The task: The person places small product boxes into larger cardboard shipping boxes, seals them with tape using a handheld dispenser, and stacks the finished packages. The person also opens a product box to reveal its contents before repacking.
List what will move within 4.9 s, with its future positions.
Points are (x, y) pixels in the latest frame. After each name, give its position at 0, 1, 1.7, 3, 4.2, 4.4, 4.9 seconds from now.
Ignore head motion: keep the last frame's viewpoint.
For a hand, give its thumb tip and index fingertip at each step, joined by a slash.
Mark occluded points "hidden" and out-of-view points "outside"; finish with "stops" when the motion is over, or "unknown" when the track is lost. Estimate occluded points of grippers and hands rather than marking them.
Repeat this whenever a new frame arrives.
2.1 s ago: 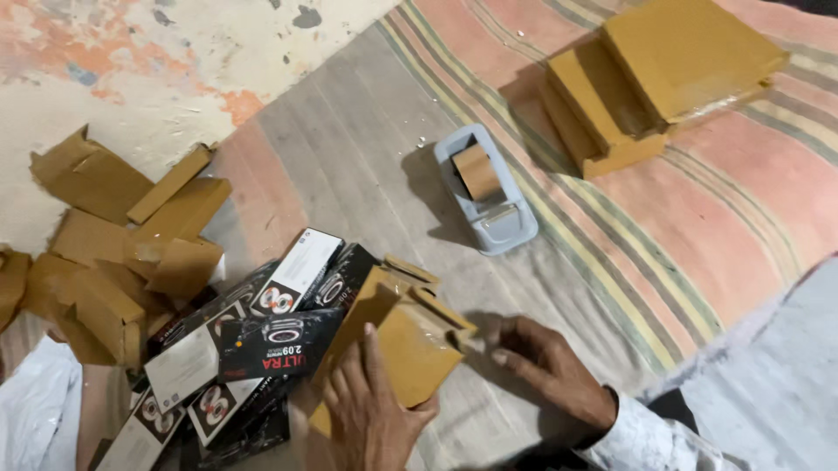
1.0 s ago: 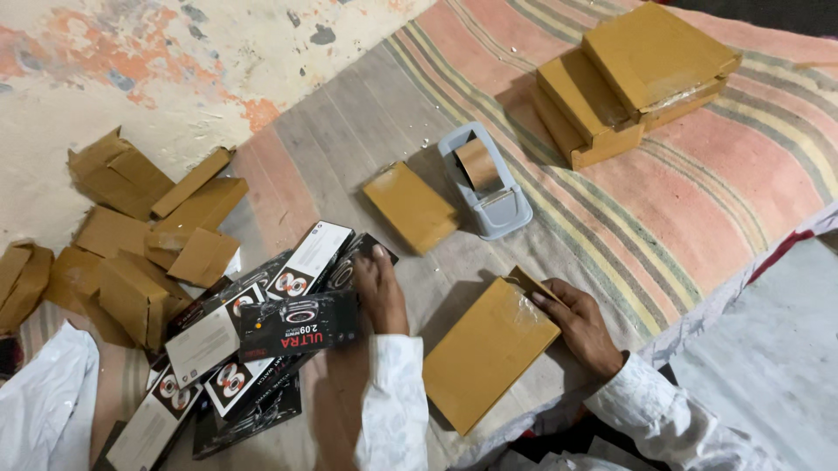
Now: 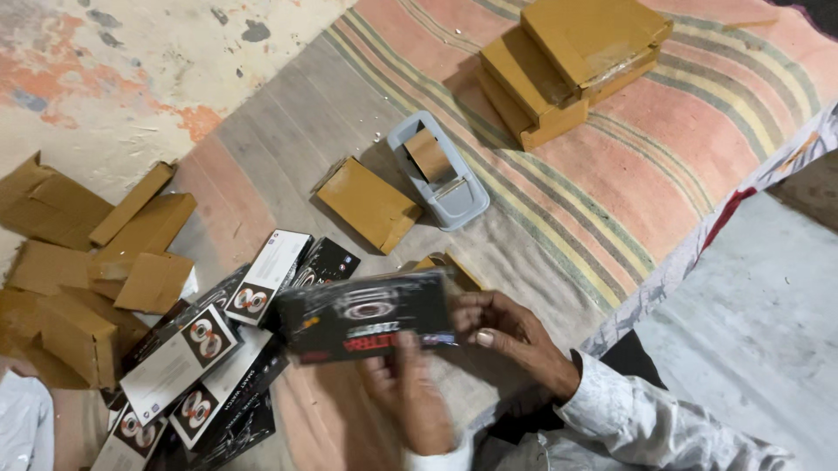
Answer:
brown cardboard shipping box: (448, 271) (448, 271) (341, 367) (414, 354) (412, 303) (407, 304) (420, 309)
black and white smartwatch box: (371, 317) (491, 278) (436, 312) (453, 304) (405, 295) (403, 299) (424, 306)
left hand: (403, 342)/(384, 328) (454, 258)/(439, 249) (459, 296)/(438, 276) (370, 295)/(379, 297) (376, 307)/(348, 303) (370, 313)/(350, 303) (358, 309)/(359, 299)
right hand: (483, 335)/(470, 308) (565, 291)/(525, 289) (519, 288)/(489, 265) (479, 313)/(461, 234) (432, 303)/(425, 272) (437, 307)/(414, 255) (457, 276)/(439, 246)

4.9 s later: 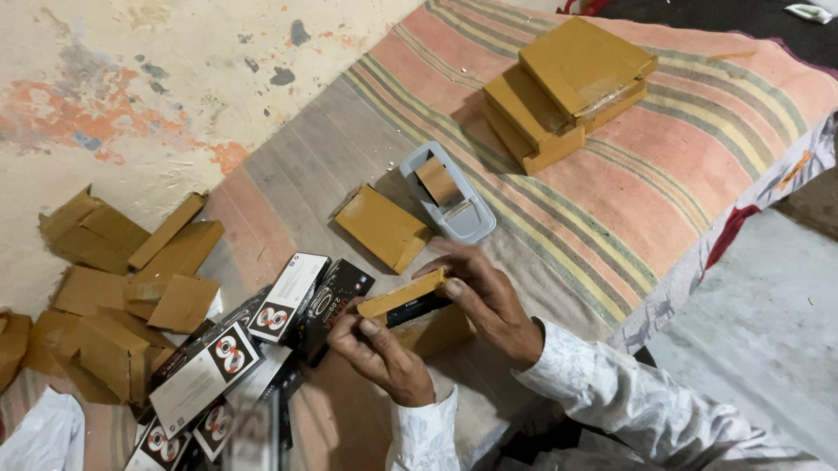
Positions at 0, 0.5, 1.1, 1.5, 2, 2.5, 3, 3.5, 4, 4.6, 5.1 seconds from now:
brown cardboard shipping box: (419, 321) (417, 322) (413, 328) (448, 319) (414, 339) (398, 351) (398, 348) (395, 346) (395, 346) (406, 348) (419, 327)
grey-blue tape dispenser: (446, 195) (446, 195) (446, 195) (446, 195) (446, 195) (430, 190) (435, 195) stops
left hand: (362, 321)/(363, 313) (372, 320)/(373, 303) (478, 326)/(371, 318) (482, 349)/(450, 273) (503, 313)/(460, 271) (502, 302)/(456, 246) (486, 292)/(453, 248) (455, 229)/(457, 232) (467, 244)/(456, 248) (445, 311)/(433, 298) (456, 319)/(400, 306)
right hand: (450, 287)/(433, 261) (442, 299)/(426, 288) (463, 337)/(444, 289) (517, 358)/(486, 293) (484, 201)/(489, 190) (427, 190)/(456, 198) (462, 229)/(468, 241) (466, 241)/(472, 227) (468, 248)/(476, 231) (456, 276)/(431, 259) (454, 279)/(425, 262)

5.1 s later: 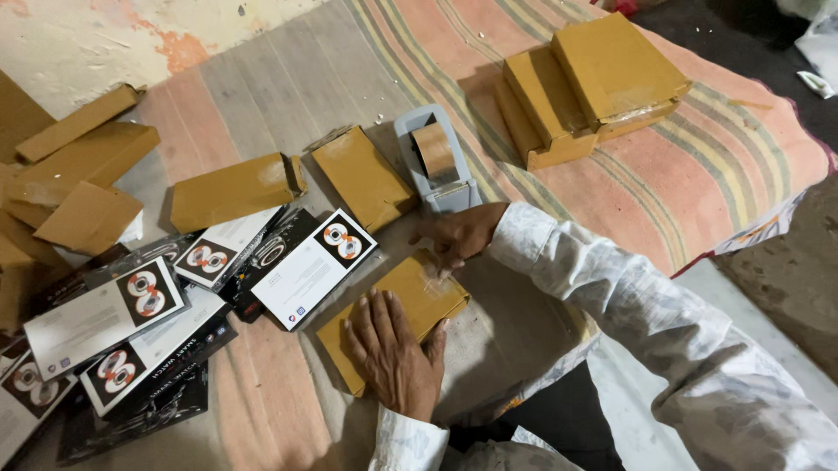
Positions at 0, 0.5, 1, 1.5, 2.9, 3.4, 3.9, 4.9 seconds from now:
brown cardboard shipping box: (393, 314) (407, 314) (409, 299) (390, 321) (394, 347) (425, 335) (357, 336) (385, 330)
left hand: (447, 320)/(384, 291) (434, 347)/(384, 265) (466, 338)/(344, 302) (383, 319)/(332, 287) (363, 338)/(369, 318) (440, 347)/(425, 283) (314, 319)/(290, 290) (362, 321)/(336, 309)
right hand: (445, 270)/(412, 242) (447, 258)/(460, 207) (441, 320)/(434, 260) (414, 343)/(402, 259) (430, 305)/(423, 289) (451, 335)/(423, 304) (392, 292)/(412, 288) (420, 299)/(431, 279)

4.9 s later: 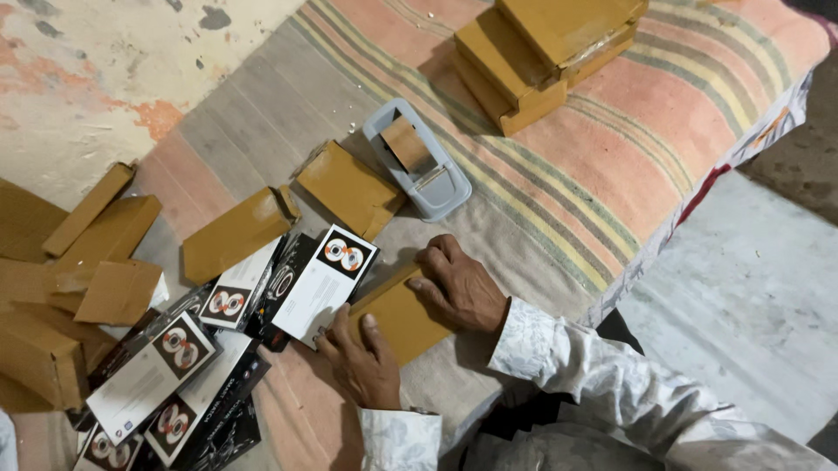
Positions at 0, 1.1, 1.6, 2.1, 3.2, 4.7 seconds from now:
brown cardboard shipping box: (399, 318) (392, 303) (395, 317) (390, 327) (411, 346) (420, 100)
left hand: (368, 314)/(344, 308) (383, 298)/(359, 281) (430, 344)/(369, 284) (402, 330)/(360, 316) (457, 374)/(389, 317) (395, 370)/(385, 351)
right hand: (413, 281)/(423, 260) (415, 284)/(412, 248) (449, 346)/(405, 275) (433, 310)/(434, 268) (451, 376)/(426, 285) (452, 142)/(466, 107)

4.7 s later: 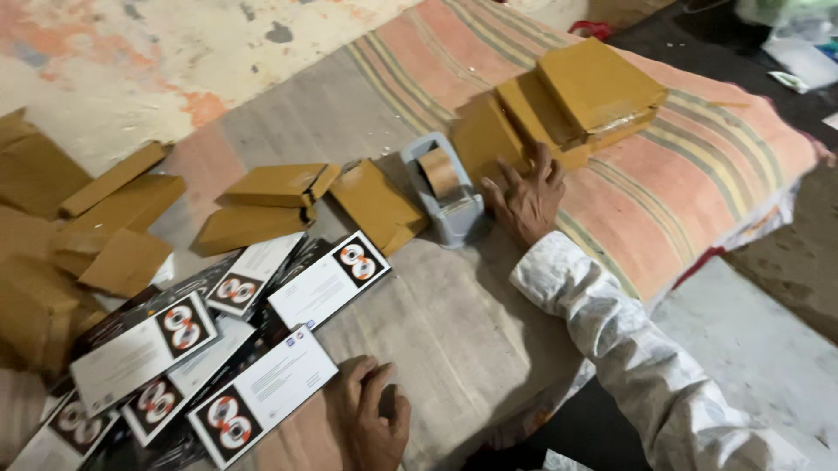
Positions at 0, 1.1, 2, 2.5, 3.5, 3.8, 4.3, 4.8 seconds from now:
left hand: (396, 389)/(390, 369) (391, 390)/(386, 374) (396, 390)/(389, 372) (393, 388)/(388, 371) (393, 388)/(388, 372) (394, 385)/(389, 367) (392, 383)/(388, 368) (399, 318)/(394, 306)
right hand: (484, 186)/(501, 158) (502, 195)/(511, 155) (496, 222)/(494, 210) (512, 201)/(522, 183) (461, 222)/(497, 176) (463, 224)/(496, 181) (442, 232)/(475, 202) (465, 270)/(476, 256)

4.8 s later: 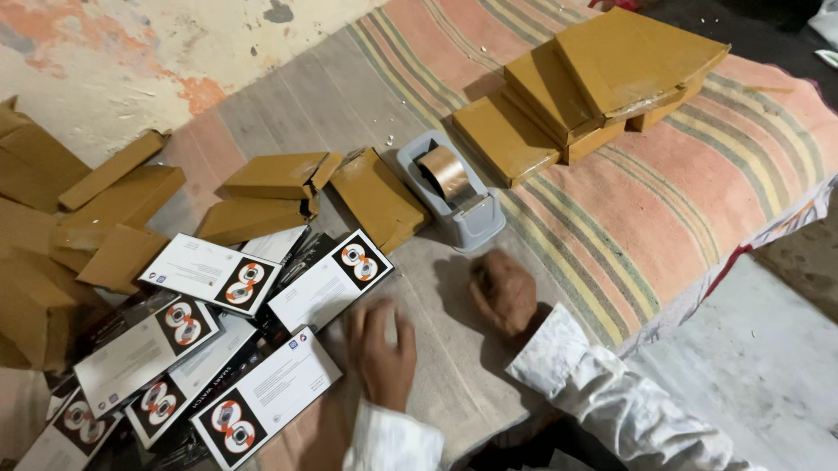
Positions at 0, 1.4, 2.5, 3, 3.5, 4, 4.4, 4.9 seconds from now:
brown cardboard shipping box: (378, 199) (380, 367) (348, 411) (355, 394) (378, 391) (377, 394) (362, 394) (375, 406)
black and white smartwatch box: (330, 284) (330, 284) (329, 292) (397, 283) (412, 283) stops
left hand: (400, 314)/(394, 301) (371, 357)/(343, 320) (304, 387)/(316, 394) (313, 356)/(319, 355) (341, 361)/(341, 376) (343, 363)/(349, 377) (314, 369)/(323, 365) (329, 375)/(339, 381)
right hand: (468, 264)/(481, 249) (411, 308)/(410, 319) (361, 273)/(378, 262) (421, 351)/(428, 324) (409, 389)/(393, 353) (423, 386)/(410, 380) (421, 431)/(402, 378) (404, 284)/(434, 233)

